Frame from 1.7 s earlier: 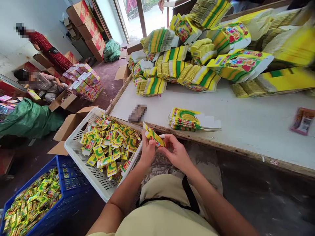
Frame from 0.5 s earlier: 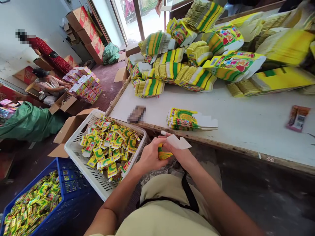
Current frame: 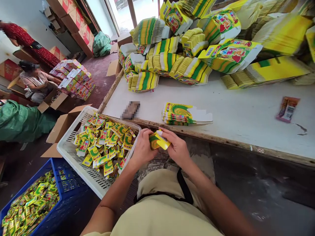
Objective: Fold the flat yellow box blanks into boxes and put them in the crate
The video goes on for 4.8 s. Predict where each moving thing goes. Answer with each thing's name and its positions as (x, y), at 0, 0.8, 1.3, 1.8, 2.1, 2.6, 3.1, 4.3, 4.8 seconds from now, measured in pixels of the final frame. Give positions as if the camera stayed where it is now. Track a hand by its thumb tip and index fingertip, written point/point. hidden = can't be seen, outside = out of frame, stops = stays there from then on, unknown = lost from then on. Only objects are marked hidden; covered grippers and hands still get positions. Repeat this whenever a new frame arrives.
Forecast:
yellow box blank: (159, 140) (132, 133) hidden hidden hidden hidden hidden hidden hidden
yellow box blank: (181, 110) (181, 110) (165, 120) (149, 135) (153, 137) (147, 142) (152, 138) (160, 143) (157, 142)
left hand: (155, 147)/(154, 134) (136, 140)/(128, 131) (159, 147)/(154, 129) (146, 134)/(147, 130) (146, 134)/(147, 135) (154, 141)/(149, 135) unknown
right hand: (165, 142)/(155, 134) (171, 127)/(177, 114) (170, 130)/(177, 119) (153, 144)/(153, 137) (159, 141)/(154, 142) (154, 148)/(151, 141) (162, 142)/(158, 140) (163, 145)/(155, 135) (161, 147)/(156, 141)

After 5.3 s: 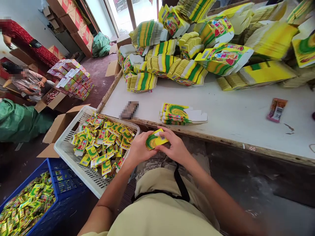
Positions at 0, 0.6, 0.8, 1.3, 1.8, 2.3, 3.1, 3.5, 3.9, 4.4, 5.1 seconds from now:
yellow box blank: (156, 139) (127, 133) (127, 133) hidden hidden hidden hidden hidden hidden hidden hidden
yellow box blank: (178, 110) (178, 110) (175, 110) (142, 135) (156, 139) (162, 149) (153, 141) (152, 140) (130, 135) hidden hidden
yellow box blank: hidden hidden hidden (177, 110) (177, 110) (177, 110) (177, 110) (177, 110) (177, 110) (140, 136) (155, 144)
left hand: (156, 149)/(155, 133) (148, 143)/(146, 134) (162, 146)/(157, 129) (138, 134)/(144, 131) (140, 140)/(145, 122) (165, 157)/(162, 140) (154, 150)/(151, 137) (152, 147)/(148, 135) (136, 139)/(131, 131) (139, 132)/(146, 127) (141, 142)/(150, 129)
right hand: (156, 146)/(155, 136) (181, 116)/(183, 110) (177, 120)/(183, 110) (146, 149)/(147, 139) (165, 139)/(158, 140) (156, 142)/(153, 131) (158, 146)/(153, 143) (154, 143)/(157, 125) (182, 117)/(184, 111) (145, 154)/(149, 137) (164, 141)/(158, 143)

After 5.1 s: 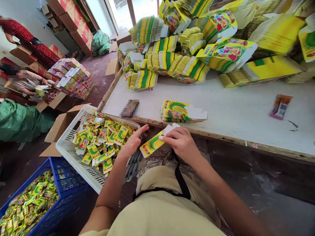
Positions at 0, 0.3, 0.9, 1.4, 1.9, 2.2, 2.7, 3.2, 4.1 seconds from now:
yellow box blank: (156, 142) (156, 137) (154, 140) (155, 139) (156, 138) (153, 140) (157, 139) (123, 136) (123, 135)
yellow box blank: (178, 108) (178, 108) (178, 108) (178, 108) (178, 108) (178, 108) (178, 108) (178, 108) (149, 129)
left hand: (142, 140)/(150, 127) (160, 149)/(154, 131) (158, 148)/(154, 131) (156, 147)/(153, 135) (159, 146)/(155, 133) (156, 148)/(153, 134) (157, 147)/(156, 135) (128, 140)/(122, 130) (144, 131)/(147, 126)
right hand: (165, 139)/(159, 141) (162, 140)/(167, 122) (158, 143)/(150, 134) (159, 145)/(154, 138) (159, 144)/(154, 130) (159, 144)/(152, 140) (157, 144)/(155, 130) (184, 114)/(185, 109) (155, 139)/(156, 133)

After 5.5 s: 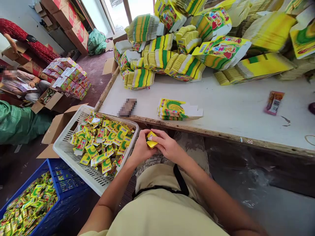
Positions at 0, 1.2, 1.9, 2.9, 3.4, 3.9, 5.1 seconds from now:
yellow box blank: (152, 140) (113, 149) (113, 149) (113, 149) (113, 149) (113, 149) hidden
yellow box blank: (175, 106) (173, 104) (146, 129) (158, 139) (151, 139) (153, 136) (133, 133)
left hand: (155, 146)/(150, 131) (146, 142)/(141, 131) (142, 129)/(146, 127) (161, 148)/(156, 131) (154, 148)/(149, 131) (155, 145)/(152, 127) (137, 138)/(131, 125)
right hand: (155, 144)/(147, 140) (178, 111)/(182, 103) (149, 139)/(149, 131) (155, 133)/(152, 125) (155, 146)/(149, 145) (152, 142)/(150, 135) (164, 124)/(169, 110)

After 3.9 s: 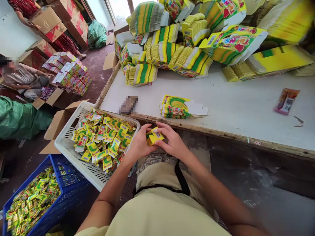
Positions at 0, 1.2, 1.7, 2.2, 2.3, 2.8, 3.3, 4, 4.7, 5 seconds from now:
yellow box blank: (155, 136) (133, 131) hidden hidden hidden hidden hidden hidden hidden hidden
yellow box blank: (178, 103) (178, 103) (166, 108) (142, 130) (146, 130) (153, 133) (159, 141) (154, 138) stops
left hand: (156, 145)/(153, 126) (138, 137)/(131, 124) (156, 141)/(150, 123) (141, 128)/(145, 126) (143, 130)/(144, 128) (159, 149)/(154, 128) (160, 149)/(157, 134) (157, 146)/(156, 130) (155, 143)/(154, 129) (155, 143)/(155, 130)
right hand: (153, 142)/(151, 135) (167, 123)/(172, 108) (168, 121)/(175, 109) (148, 141)/(148, 133) (152, 138)/(152, 134) (160, 137)/(154, 135) (157, 137)/(155, 123) (156, 143)/(151, 139) (155, 142)/(150, 132) (156, 142)/(153, 142)

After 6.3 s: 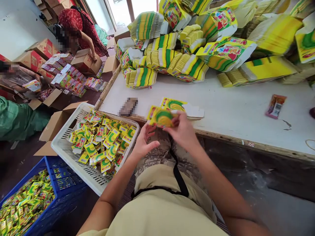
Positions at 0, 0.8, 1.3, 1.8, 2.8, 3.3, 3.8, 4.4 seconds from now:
yellow box blank: (161, 117) (148, 131) (161, 138) (155, 140) (127, 127) hidden hidden hidden
yellow box blank: (176, 105) (176, 105) (176, 105) (176, 105) (176, 105) (161, 114) (144, 130) (154, 134)
left hand: (160, 143)/(153, 124) (144, 133)/(139, 118) (160, 146)/(156, 131) (158, 145)/(153, 130) (132, 135)/(122, 124) (154, 142)/(147, 126) (141, 128)/(147, 122) (157, 150)/(150, 125)
right hand: (164, 127)/(170, 115) (162, 134)/(156, 133) (157, 134)/(154, 125) (159, 141)/(149, 134) (173, 119)/(176, 108) (165, 125)/(171, 115) (148, 143)/(149, 131) (161, 137)/(154, 138)

